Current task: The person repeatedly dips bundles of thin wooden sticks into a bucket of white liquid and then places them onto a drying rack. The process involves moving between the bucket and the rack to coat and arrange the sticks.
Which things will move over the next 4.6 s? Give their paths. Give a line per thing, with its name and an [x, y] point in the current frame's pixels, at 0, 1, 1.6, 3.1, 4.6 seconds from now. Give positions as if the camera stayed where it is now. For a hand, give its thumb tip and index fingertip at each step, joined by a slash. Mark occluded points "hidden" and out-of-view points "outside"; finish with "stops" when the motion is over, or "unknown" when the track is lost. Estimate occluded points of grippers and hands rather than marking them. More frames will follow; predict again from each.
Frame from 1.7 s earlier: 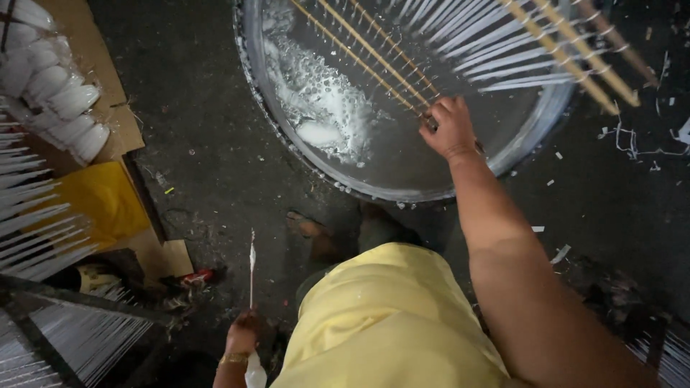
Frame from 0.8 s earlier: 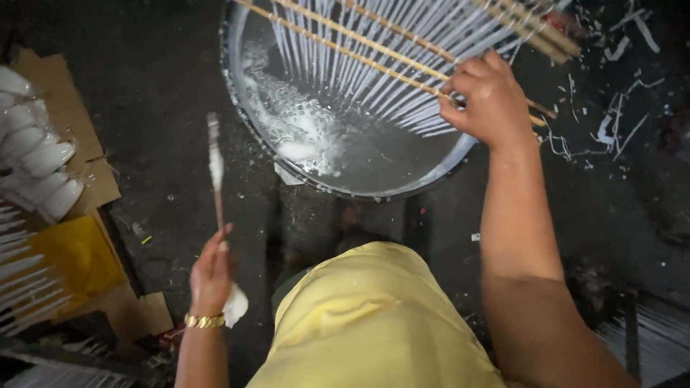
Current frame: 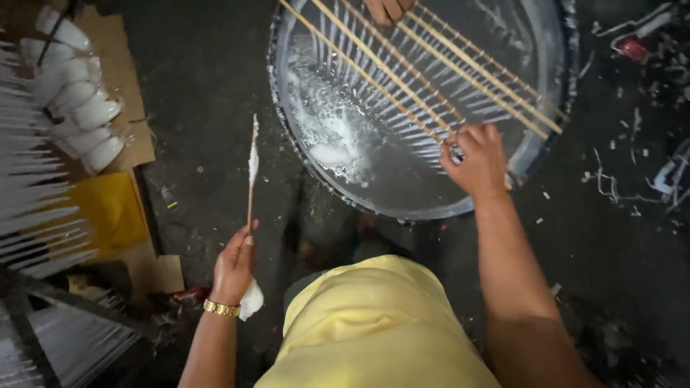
wax-coated stick with white lump on its end: [250, 210] [263, 214] [373, 217] [392, 222] outside
bundle of wooden rods with hanging white wicks: [388, 73] [420, 70] [452, 75] [455, 236] outside
left hand: [249, 242]/[257, 225] [258, 243]/[267, 232] [351, 236]/[360, 220] [373, 243]/[378, 241] outside
right hand: [443, 147]/[451, 144] [482, 136]/[492, 132] [504, 126]/[509, 125] [502, 213]/[520, 222] outside

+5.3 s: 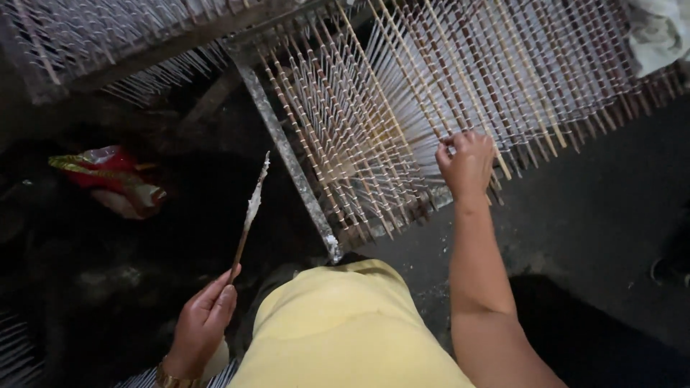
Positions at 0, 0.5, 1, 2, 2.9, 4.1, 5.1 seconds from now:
wax-coated stick with white lump on its end: [243, 242] [256, 237] [260, 238] [233, 227] [344, 243] outside [605, 355]
bundle of wooden rods with hanging white wicks: [442, 81] [444, 92] [437, 110] [437, 110] hidden hidden hidden
bundle of wooden rods with hanging white wicks: [372, 108] [372, 108] [372, 108] [376, 117] [567, 237] outside outside
left hand: [231, 290]/[238, 267] [244, 280]/[250, 260] [250, 278]/[258, 256] [214, 268]/[225, 245] [303, 254]/[323, 239] outside/[483, 384] [573, 387]/outside
right hand: [444, 146]/[447, 145] [430, 143]/[434, 142] [428, 162]/[420, 158] [393, 174]/[398, 170] [593, 305]/[606, 303] outside outside

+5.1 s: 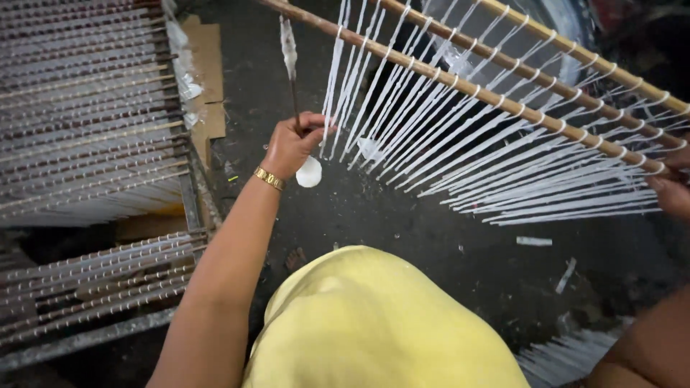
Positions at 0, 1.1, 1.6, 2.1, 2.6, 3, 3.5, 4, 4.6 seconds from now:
wax-coated stick with white lump on its end: [294, 99] [385, 100] [425, 78] [348, 117] [348, 148] [372, 160] [396, 155] [397, 178] [371, 168]
bundle of wooden rods with hanging white wicks: [496, 63] [564, 93] [672, 47] outside outside outside [518, 6] [475, 33] outside
left hand: [326, 130]/[330, 122] [401, 149]/[398, 147] [446, 127]/[446, 110] [368, 138]/[360, 141] [356, 164]/[348, 179] [385, 171]/[374, 186] [410, 165]/[403, 177] [412, 191]/[412, 198] [387, 179]/[383, 187]
right hand: [647, 190]/[631, 187] outside outside outside [624, 11]/[629, 7] [570, 35]/[580, 29] [549, 44]/[556, 37] [516, 73]/[520, 70] [590, 16]/[595, 11]

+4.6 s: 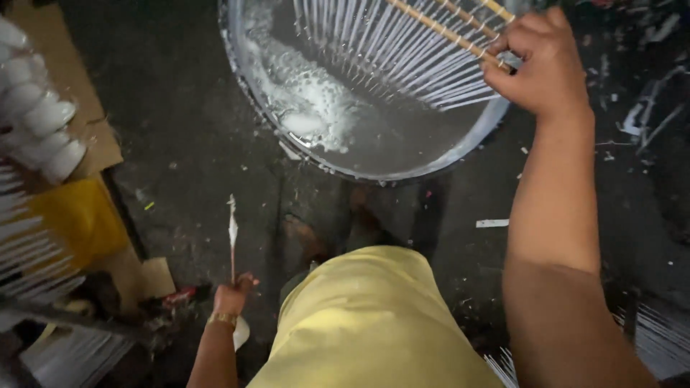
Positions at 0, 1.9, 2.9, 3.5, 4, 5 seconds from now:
wax-coated stick with white lump on its end: [233, 261] [224, 273] [237, 264] [231, 275] [213, 270] [244, 280]
bundle of wooden rods with hanging white wicks: [447, 13] [443, 35] [358, 36] [347, 53] [430, 36] [411, 18]
left hand: [249, 277]/[253, 277] [224, 303]/[230, 283] [242, 279]/[247, 271] [231, 294]/[239, 287] [222, 292]/[224, 272] [254, 290]/[256, 281]
right hand: [491, 59]/[496, 52] [474, 75]/[477, 68] [431, 102]/[436, 102] [405, 114]/[410, 107] [498, 93]/[502, 93] [544, 79]/[559, 58]

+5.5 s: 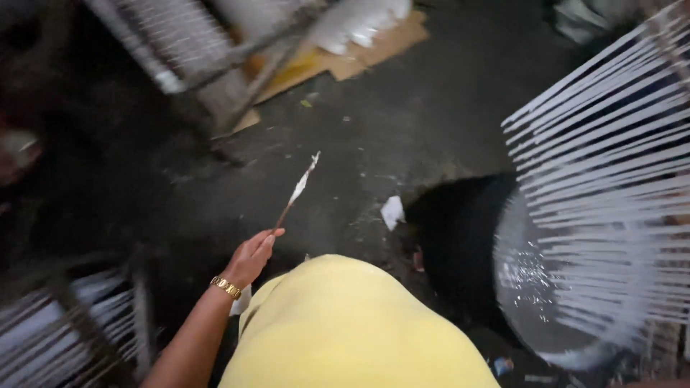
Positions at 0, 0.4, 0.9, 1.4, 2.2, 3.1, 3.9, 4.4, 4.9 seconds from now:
wax-coated stick with white lump on its end: [282, 216] [131, 213] outside outside outside [12, 58] [23, 57] [26, 61] [25, 64]
bundle of wooden rods with hanging white wicks: [577, 142] [425, 0] outside outside outside outside stops
left hand: [270, 239]/[282, 233] [132, 250]/[147, 228] [13, 157]/[33, 143] outside/[26, 87] outside/[22, 77] [8, 77]/[34, 74] [17, 81]/[42, 74] [21, 84]/[45, 77] [20, 88]/[45, 82]

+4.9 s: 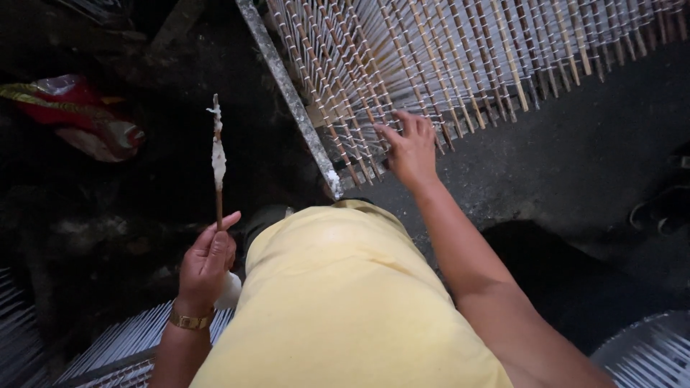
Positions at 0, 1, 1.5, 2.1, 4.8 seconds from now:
wax-coated stick with white lump on its end: [219, 196] [216, 202] [219, 191] [174, 125] [498, 332]
bundle of wooden rods with hanging white wicks: [356, 75] [356, 75] [356, 75] [346, 44] outside
left hand: [221, 236]/[236, 216] [219, 240]/[234, 219] [218, 235]/[232, 213] [163, 168]/[188, 148] [459, 326]/[486, 314]
right hand: [392, 146]/[377, 128] [406, 127]/[391, 106] [368, 118]/[371, 113] [367, 116]/[377, 111] outside

